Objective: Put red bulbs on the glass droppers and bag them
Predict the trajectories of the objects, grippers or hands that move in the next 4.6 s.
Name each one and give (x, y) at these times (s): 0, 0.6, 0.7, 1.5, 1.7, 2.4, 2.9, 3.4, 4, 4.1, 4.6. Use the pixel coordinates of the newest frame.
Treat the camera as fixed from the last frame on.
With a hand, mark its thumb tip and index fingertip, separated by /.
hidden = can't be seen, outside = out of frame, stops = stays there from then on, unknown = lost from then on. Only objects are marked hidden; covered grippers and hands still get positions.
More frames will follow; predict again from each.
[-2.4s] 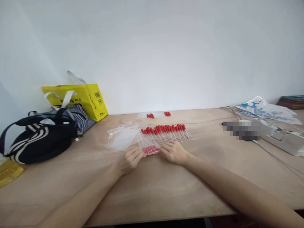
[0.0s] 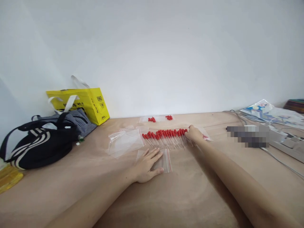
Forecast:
clear zip bag with red seal: (155, 161) (160, 163) (161, 162) (167, 162) stops
glass dropper with red bulb: (188, 136) (188, 140) (187, 142) (174, 159) (172, 161) (163, 163) stops
glass dropper with red bulb: hidden hidden hidden hidden hidden hidden (186, 137) (188, 132) (187, 144) (184, 149) (172, 164)
left hand: (163, 171)/(164, 153) (172, 172)/(168, 154) (173, 172)/(169, 154) (171, 167)/(168, 153) (160, 173)/(164, 159) (161, 172)/(164, 160) (159, 172)/(163, 164) (159, 173)/(163, 163) (156, 176)/(162, 161) stops
right hand: (187, 133)/(189, 130) (190, 134)/(190, 128) (189, 137)/(190, 132) (180, 155)/(178, 154) (180, 157)/(179, 155) (183, 145)/(182, 147) (184, 135)/(184, 136) (185, 130)/(186, 135) (182, 149)/(192, 134) (181, 148)/(189, 138) (176, 161)/(177, 161)

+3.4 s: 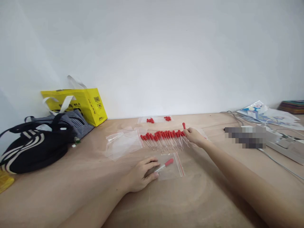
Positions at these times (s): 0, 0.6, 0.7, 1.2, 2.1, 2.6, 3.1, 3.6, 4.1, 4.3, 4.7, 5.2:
glass dropper with red bulb: (186, 133) (186, 146) (183, 151) (171, 166) (162, 165) stops
glass dropper with red bulb: hidden hidden hidden hidden (185, 139) (181, 138) (189, 133) (186, 151) (169, 166) (168, 169) (165, 168) (163, 166)
right hand: (184, 131)/(185, 136) (181, 150)/(190, 135) (180, 149)/(187, 139) (175, 162)/(176, 162) (182, 137)/(181, 139) (178, 131)/(179, 132) (189, 121)/(190, 123) (190, 139)/(191, 144) (178, 162)/(179, 162) (176, 169)/(176, 167) (174, 162)/(175, 164) (179, 136)/(180, 135)

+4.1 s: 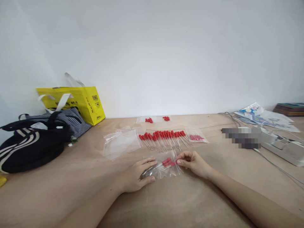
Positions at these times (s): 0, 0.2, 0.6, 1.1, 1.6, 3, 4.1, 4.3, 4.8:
glass dropper with red bulb: (168, 167) (167, 169) (164, 168) (161, 166) stops
glass dropper with red bulb: hidden hidden hidden (181, 139) (181, 136) (170, 165) (163, 168) stops
right hand: (177, 162)/(178, 162) (175, 169)/(174, 167) (173, 162)/(174, 165) (178, 136)/(179, 135) (179, 133)/(181, 127) (179, 163)/(177, 159) (174, 160)/(175, 163) (175, 142)/(177, 144) (165, 131)/(167, 132)

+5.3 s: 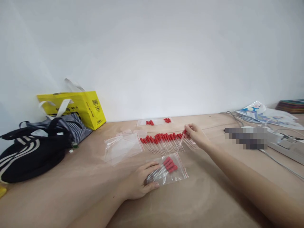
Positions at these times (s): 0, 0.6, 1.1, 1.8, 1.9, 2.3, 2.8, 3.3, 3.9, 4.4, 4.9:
clear zip bag with red seal: (168, 170) (167, 170) (167, 170) (166, 171) (166, 171) (160, 175) (148, 168) (149, 161) (149, 157) (149, 156) (149, 154)
glass dropper with red bulb: (182, 139) (181, 164) (171, 174) (167, 177) (168, 177) hidden hidden hidden hidden hidden hidden
left hand: (157, 186)/(162, 166) (158, 185)/(162, 166) (158, 185)/(162, 166) (158, 185)/(161, 166) (158, 185)/(161, 166) (148, 183)/(157, 169) (145, 172)/(147, 162) (144, 176)/(148, 176) (144, 170)/(145, 169) (144, 169)/(146, 168) (152, 164)/(153, 165)
right hand: (184, 125)/(185, 131) (189, 150)/(190, 155) (180, 174)/(181, 172) (178, 175)/(179, 177) (179, 173)/(180, 176) (182, 163)/(173, 158) (165, 165)/(162, 163) (164, 168)/(162, 166) (162, 164)/(162, 164) (160, 164)/(158, 162) (158, 163)/(160, 164)

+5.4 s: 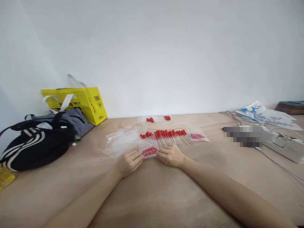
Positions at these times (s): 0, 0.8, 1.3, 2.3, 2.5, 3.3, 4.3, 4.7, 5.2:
clear zip bag with red seal: (149, 148) (148, 144) (147, 147) (180, 128) (195, 129) (194, 131) stops
clear zip bag with red seal: hidden hidden hidden hidden hidden (122, 141) (157, 171) (160, 166) (158, 164)
left hand: (143, 158)/(145, 159) (141, 156)/(146, 155) (140, 156)/(143, 159) (137, 152)/(137, 151) (135, 150)/(133, 145) (127, 149)/(128, 151) (143, 186)/(150, 179) (163, 182)/(160, 154) (158, 177)/(158, 151)
right hand: (158, 155)/(160, 157) (147, 155)/(149, 158) (157, 154)/(156, 155) (190, 137)/(192, 137) (203, 131)/(205, 133) (199, 134)/(197, 132) (174, 159)/(170, 156) (175, 167)/(170, 168) (174, 173)/(163, 174)

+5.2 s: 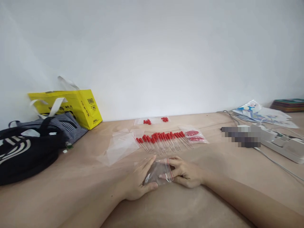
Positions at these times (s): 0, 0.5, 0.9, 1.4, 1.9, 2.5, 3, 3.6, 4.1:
clear zip bag with red seal: (156, 172) (154, 168) (153, 168) (154, 168) (154, 167) (156, 169) (157, 169) (158, 170) (162, 167)
glass dropper with red bulb: hidden hidden (161, 141) (170, 134) (172, 150) (154, 171) (156, 169) stops
glass dropper with red bulb: hidden hidden hidden hidden hidden hidden (178, 141) (177, 139) (180, 153)
left hand: (156, 186)/(156, 157) (154, 177)/(156, 158) (153, 178)/(155, 159) (154, 178)/(156, 159) (154, 177)/(155, 158) (153, 177)/(155, 157) (152, 180)/(155, 162) (152, 182)/(156, 162) (158, 179)/(159, 160)
right hand: (173, 181)/(161, 182) (170, 145)/(171, 146) (156, 137)/(160, 137) (169, 128)/(170, 133) (177, 144)/(179, 142) (164, 168)/(160, 174) (175, 135)/(174, 135) (172, 128)/(174, 132) (187, 140)/(187, 146)

